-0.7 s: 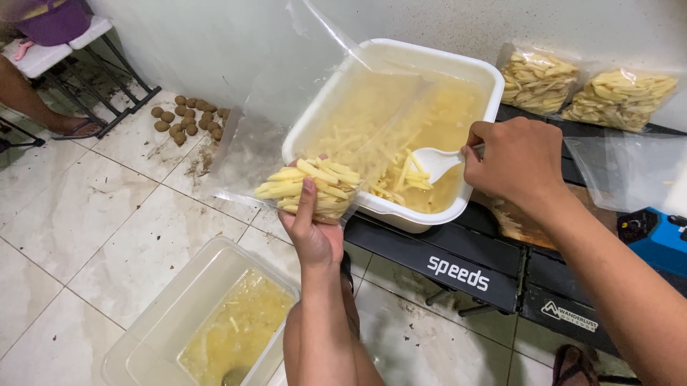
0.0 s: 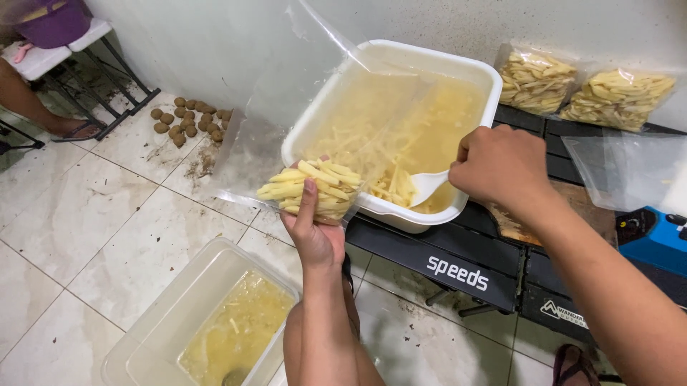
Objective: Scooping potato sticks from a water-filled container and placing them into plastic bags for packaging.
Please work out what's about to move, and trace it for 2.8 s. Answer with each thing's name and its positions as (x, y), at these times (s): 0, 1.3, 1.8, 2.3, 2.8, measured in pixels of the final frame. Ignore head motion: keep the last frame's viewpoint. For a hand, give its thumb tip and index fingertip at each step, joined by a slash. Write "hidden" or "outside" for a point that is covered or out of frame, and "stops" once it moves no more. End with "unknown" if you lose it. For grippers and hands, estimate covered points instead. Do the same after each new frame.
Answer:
white plastic spoon: (432, 182) (440, 162) (409, 174) (418, 164) (431, 158)
right hand: (464, 168)/(467, 172) (488, 150)/(487, 158) (447, 166)/(441, 175) (464, 159)/(454, 168) (474, 150)/(472, 160)

